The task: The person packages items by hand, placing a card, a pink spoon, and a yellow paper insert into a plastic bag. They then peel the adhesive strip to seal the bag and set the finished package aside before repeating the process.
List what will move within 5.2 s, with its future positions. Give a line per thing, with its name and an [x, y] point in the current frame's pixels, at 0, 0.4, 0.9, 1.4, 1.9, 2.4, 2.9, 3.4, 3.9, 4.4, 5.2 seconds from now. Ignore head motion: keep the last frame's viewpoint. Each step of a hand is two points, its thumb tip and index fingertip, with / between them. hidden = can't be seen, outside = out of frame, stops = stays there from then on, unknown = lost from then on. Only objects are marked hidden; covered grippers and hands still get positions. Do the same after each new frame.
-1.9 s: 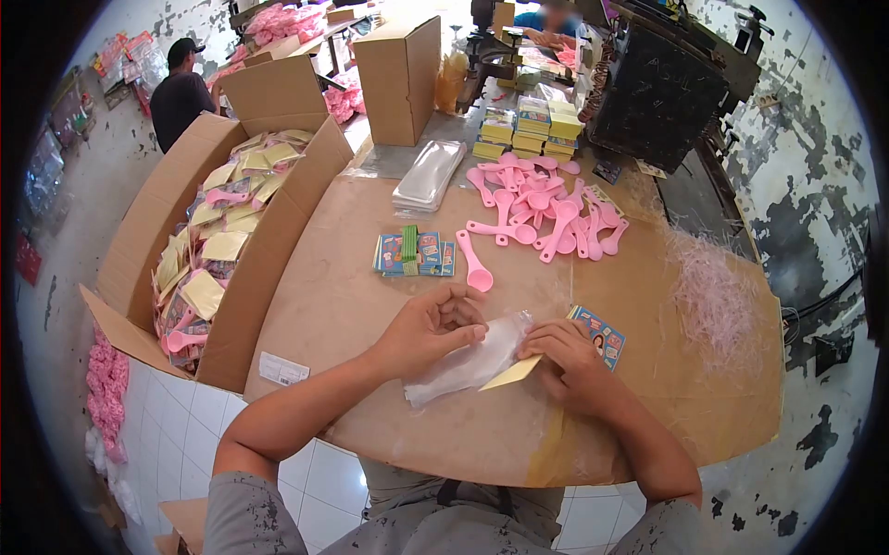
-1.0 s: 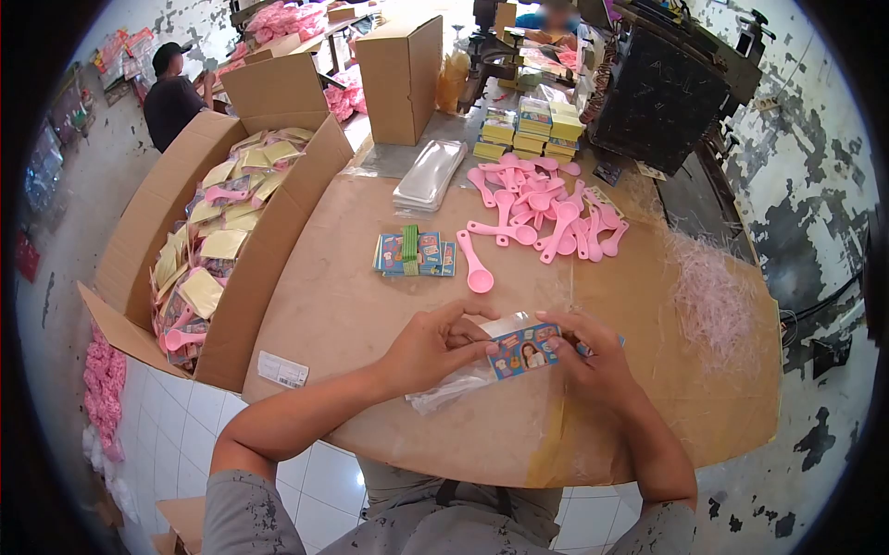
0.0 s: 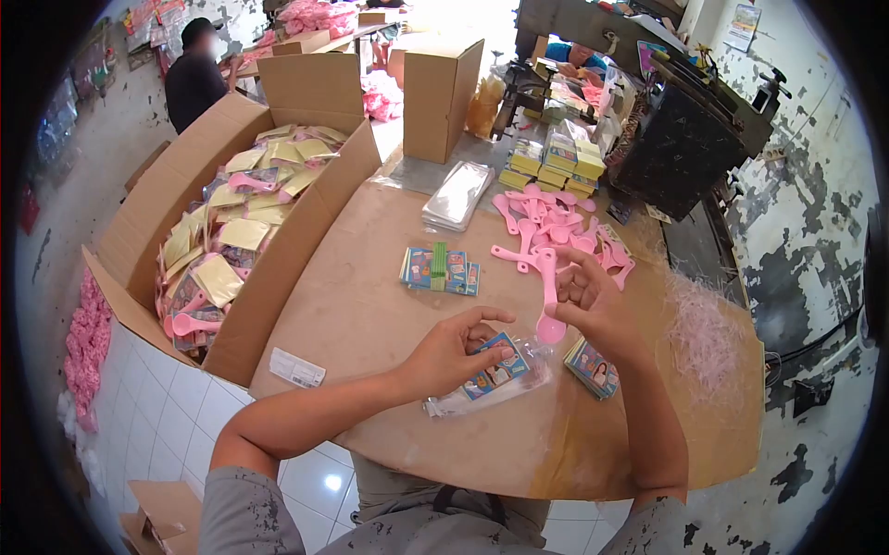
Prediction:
clear plastic bag: [493, 366] [503, 379] [501, 384] [495, 389] [511, 387] [501, 391] [498, 401] [494, 389] [495, 389] stops
blue picture card with yellow back: [493, 366] [497, 383] [494, 388] [475, 403] [484, 405] [494, 407] [491, 415] [491, 396] [492, 395] [494, 397] [496, 404]
pink plastic spoon: [550, 298] [546, 322] [543, 324] [485, 396] [526, 389] [520, 376] [509, 384] [510, 365] [508, 362] [507, 366] [510, 372]
left hand: [510, 354]/[514, 321] [512, 361]/[523, 341] [513, 360]/[522, 344] [509, 359]/[523, 349] [522, 409]/[545, 364] [515, 372]/[530, 329] [513, 382]/[530, 346] [508, 359]/[513, 354] [507, 351]/[515, 349] [506, 339]/[515, 337] [495, 328]/[507, 330]
right hand: [546, 309]/[550, 251] [542, 323]/[563, 273] [548, 319]/[570, 283] [544, 347]/[535, 335] [566, 375]/[564, 363] [553, 341]/[555, 326] [580, 329]/[587, 319] [710, 354]/[711, 335] [732, 319]/[735, 307] [583, 361]/[589, 336] [525, 379]/[525, 363]

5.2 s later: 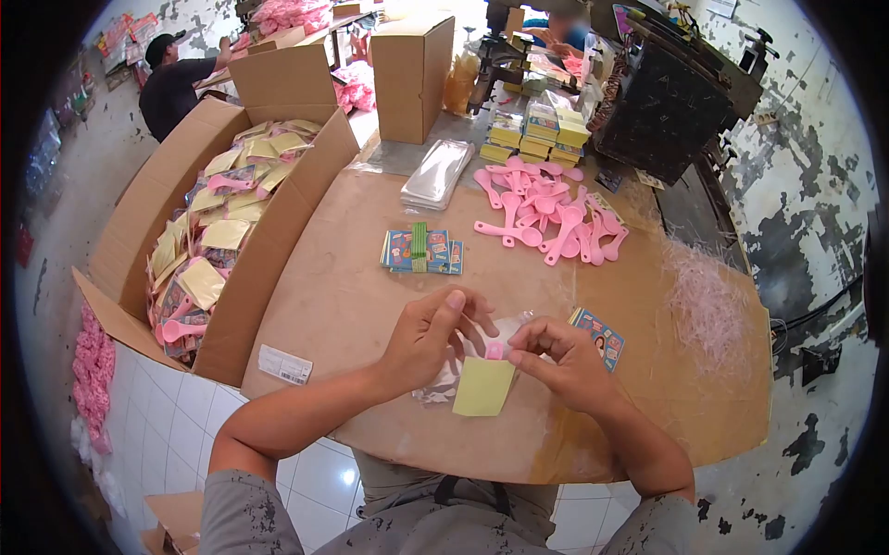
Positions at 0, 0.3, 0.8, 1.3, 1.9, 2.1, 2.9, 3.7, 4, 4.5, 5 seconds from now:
clear plastic bag: [485, 377] [505, 367] [510, 361] [509, 368] [511, 362] [514, 350] hidden hidden hidden hidden hidden
blue picture card with yellow back: [483, 387] [503, 376] [508, 369] [507, 375] [509, 370] [514, 356] hidden hidden hidden hidden hidden
pink plastic spoon: [495, 352] [511, 340] [515, 334] [516, 339] [514, 332] [516, 319] hidden hidden hidden hidden hidden
clear plastic bag: hidden hidden hidden hidden hidden hidden [485, 354] [464, 369] [465, 351] [472, 356] [475, 359]
blue picture card with yellow back: [600, 337] [600, 337] [600, 337] [600, 337] [600, 337] [600, 337] [596, 338] [525, 348] [527, 347] [522, 356] [570, 306]
left hand: [475, 306]/[490, 308] [498, 342]/[506, 328] [487, 335]/[503, 321] [492, 334]/[504, 330] [495, 334]/[504, 321] [500, 325]/[508, 302] [480, 340]/[483, 310] [480, 330]/[480, 317] [481, 316]/[485, 296] [485, 317]/[483, 311] [492, 333]/[490, 288]
right hand: [513, 358]/[512, 342] [531, 344]/[527, 328] [541, 337]/[535, 330] [537, 340]/[534, 331] [535, 345]/[532, 314] [537, 347]/[531, 317] [607, 343]/[610, 327] [539, 361]/[530, 347] [544, 360]/[533, 348] [530, 371]/[518, 359] [572, 320]/[577, 291]

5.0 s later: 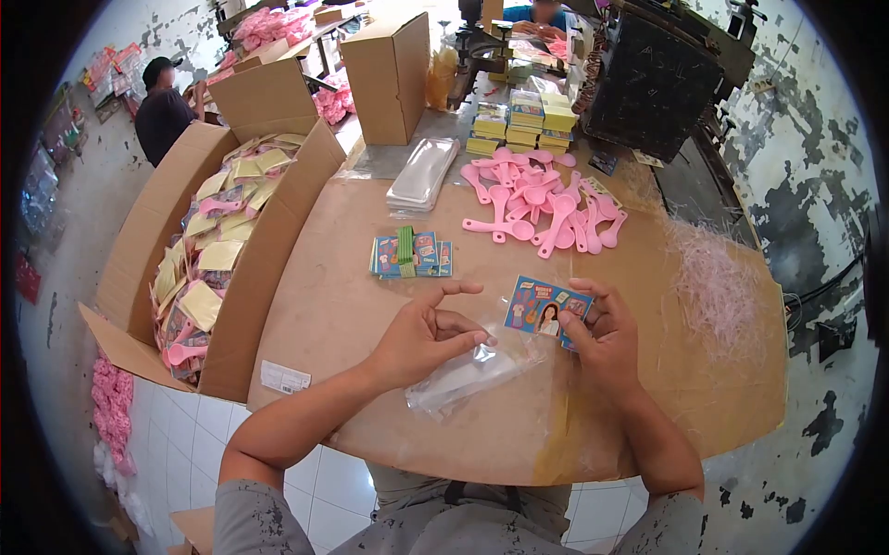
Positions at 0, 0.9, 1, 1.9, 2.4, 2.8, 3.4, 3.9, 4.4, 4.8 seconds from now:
clear plastic bag: [465, 364] [470, 360] [470, 359] [496, 356] [494, 371] [481, 368] [494, 387] [491, 388] [485, 389] [480, 382]
blue picture card with yellow back: [547, 309] [554, 310] [557, 305] [532, 352] [493, 380] [476, 377] [493, 391] [485, 395] [481, 397] [473, 392]
pink plastic spoon: [556, 223] [556, 223] [556, 223] [556, 223] [556, 223] [552, 239] [523, 324] [546, 310] [531, 322] [551, 308]
left hand: [480, 337]/[477, 289] [496, 334]/[499, 342] [497, 333]/[500, 340] [500, 364]/[504, 364] [504, 368]/[507, 359] [487, 353]/[494, 344] [506, 372]/[511, 355] [500, 367]/[509, 343] [499, 372]/[503, 345] [494, 368]/[499, 341]
right hand: [565, 317]/[568, 286] [566, 315]/[572, 290] [568, 310]/[575, 285] [551, 347]/[546, 310] [537, 339]/[535, 333] [569, 239]/[552, 228] [528, 307]/[533, 262] [567, 282]/[580, 254] [549, 290]/[555, 262] [564, 274]/[571, 247]

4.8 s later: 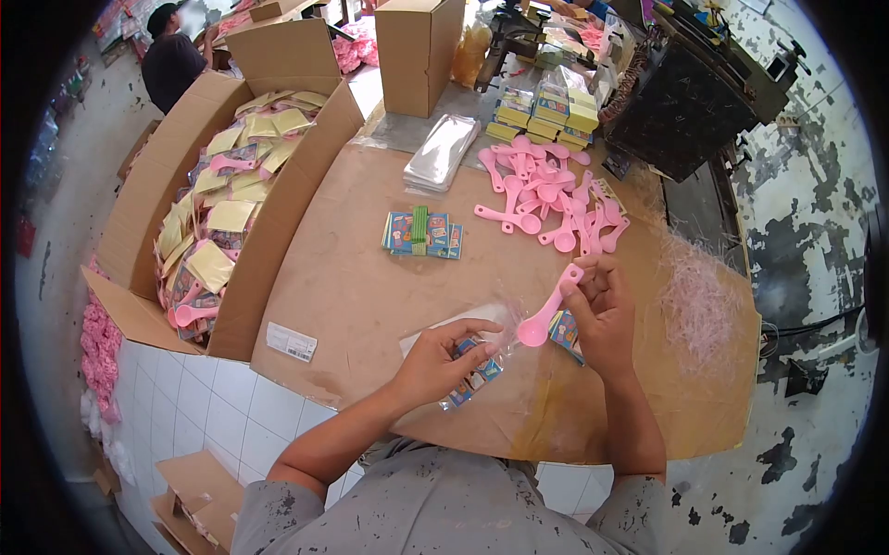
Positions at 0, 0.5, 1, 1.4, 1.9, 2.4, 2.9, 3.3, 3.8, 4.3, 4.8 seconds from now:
clear plastic bag: [476, 364] [479, 362] [480, 375] [480, 386] [512, 364] [499, 386] [511, 371] [514, 363] [502, 382] [495, 376] [496, 373]
blue picture card with yellow back: [471, 373] [473, 370] [476, 382] [471, 403] [484, 401] [498, 398] [512, 392] [505, 391] [497, 391] [492, 384] [493, 381]
pink plastic spoon: [549, 308] [537, 304] [509, 334] [474, 384] [514, 360] [501, 359] hidden hidden hidden hidden [499, 353]
left hand: [491, 354]/[498, 329] [491, 352]/[494, 327] [492, 350]/[505, 342] [493, 358]/[507, 355] [493, 385]/[518, 342] [506, 361]/[519, 330] [509, 373]/[515, 323] [513, 380]/[520, 333] [501, 358]/[516, 335] [491, 353]/[503, 343] [490, 353]/[504, 346]
right hand: [567, 285]/[576, 263] [556, 279]/[563, 257] [523, 322]/[524, 294] [532, 333]/[511, 316] [547, 348]/[538, 333] [574, 304]/[570, 285] [529, 337]/[533, 322] [549, 328]/[552, 321] [715, 308]/[716, 294] [718, 308]/[720, 283] [718, 313]/[722, 292]

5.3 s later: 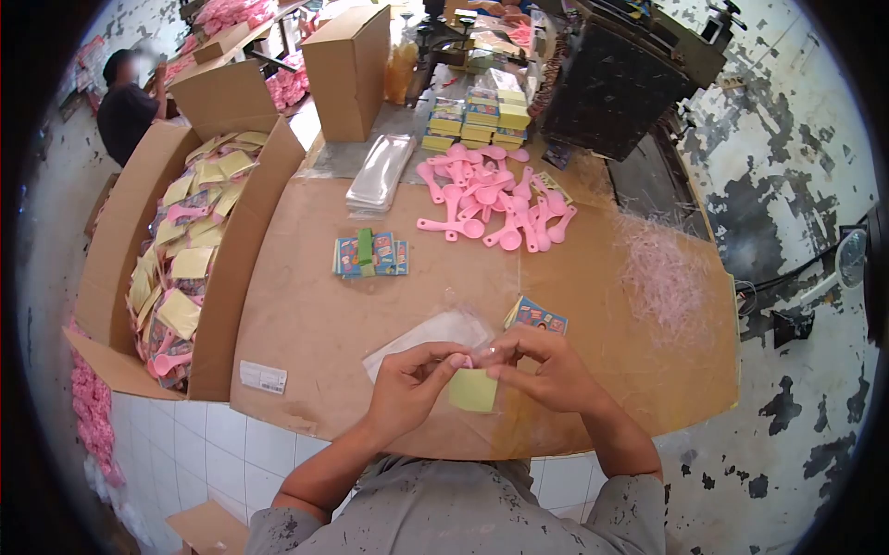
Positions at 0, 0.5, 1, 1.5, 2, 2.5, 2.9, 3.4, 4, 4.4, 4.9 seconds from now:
blue picture card with yellow back: [474, 390] [468, 391] [471, 386] [467, 370] hidden hidden hidden hidden hidden hidden hidden
pink plastic spoon: [472, 361] [467, 354] [460, 350] [452, 345] hidden hidden hidden hidden hidden hidden hidden
clear plastic bag: hidden hidden hidden hidden [435, 350] [448, 340] [443, 359] [446, 351] [448, 372] [458, 371] [447, 376]
blue picture card with yellow back: [539, 322] [539, 322] [539, 322] [539, 322] [539, 322] [542, 325] [479, 372] [503, 335] [526, 317] [485, 354] [445, 379]
left hand: [458, 361]/[468, 350] [445, 361]/[454, 347] [447, 360]/[456, 346] [445, 353]/[448, 331] [393, 322]/[379, 284] [423, 336]/[421, 321] [443, 347]/[432, 330] [455, 408]/[458, 398] [465, 365]/[461, 330] [474, 378]/[477, 345] [458, 367]/[463, 344]
right hand: [492, 375]/[485, 358] [488, 356]/[480, 348] [492, 355]/[483, 352] [488, 371]/[481, 347] [556, 325]/[557, 299] [556, 324]/[561, 310] [495, 378]/[492, 368] [525, 345]/[524, 335] [531, 326]/[538, 309] [497, 348]/[499, 330] [536, 247]/[532, 226]

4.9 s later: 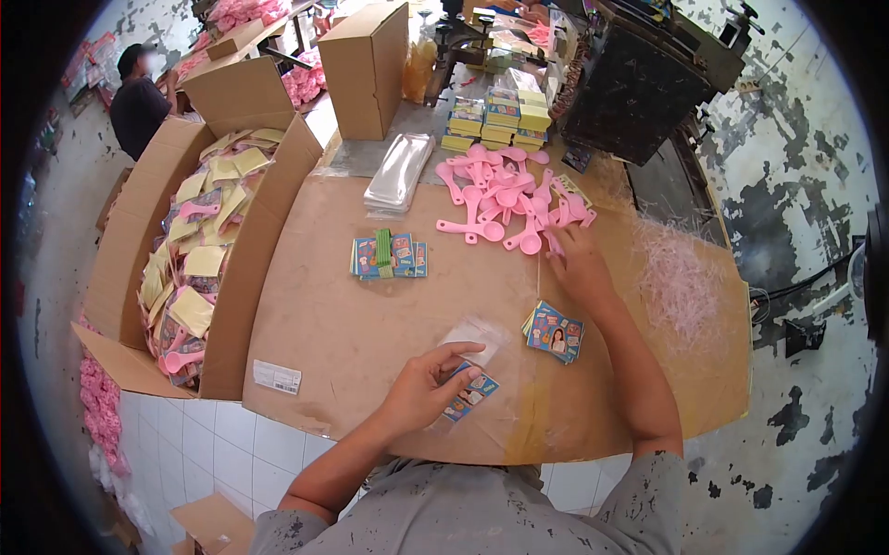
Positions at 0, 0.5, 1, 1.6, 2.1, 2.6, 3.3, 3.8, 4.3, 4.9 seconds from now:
clear plastic bag: [465, 382] [470, 376] [473, 396] [485, 405] [488, 414] [491, 404] [480, 381] stops
blue picture card with yellow back: [467, 388] [465, 386] [463, 410] [469, 420] [478, 433] [486, 420] [478, 391] stops
pink plastic spoon: [553, 241] [529, 314] [494, 370] [477, 415] [499, 394] [506, 396] [489, 359] stops
left hand: [476, 373]/[482, 349] [472, 366]/[477, 341] [481, 376]/[493, 365] [479, 399]/[493, 355] [495, 387]/[500, 349] [498, 390]/[502, 351] [469, 361]/[478, 347] [464, 357]/[475, 348] stops
right hand: [556, 252]/[553, 230] [565, 308]/[559, 301] [512, 356]/[490, 320] [516, 392]/[506, 389] [521, 350]/[520, 334] [549, 333]/[554, 326] [701, 289]/[703, 275] [679, 280]/[677, 267] [687, 261]/[690, 246] [729, 258]/[722, 239]

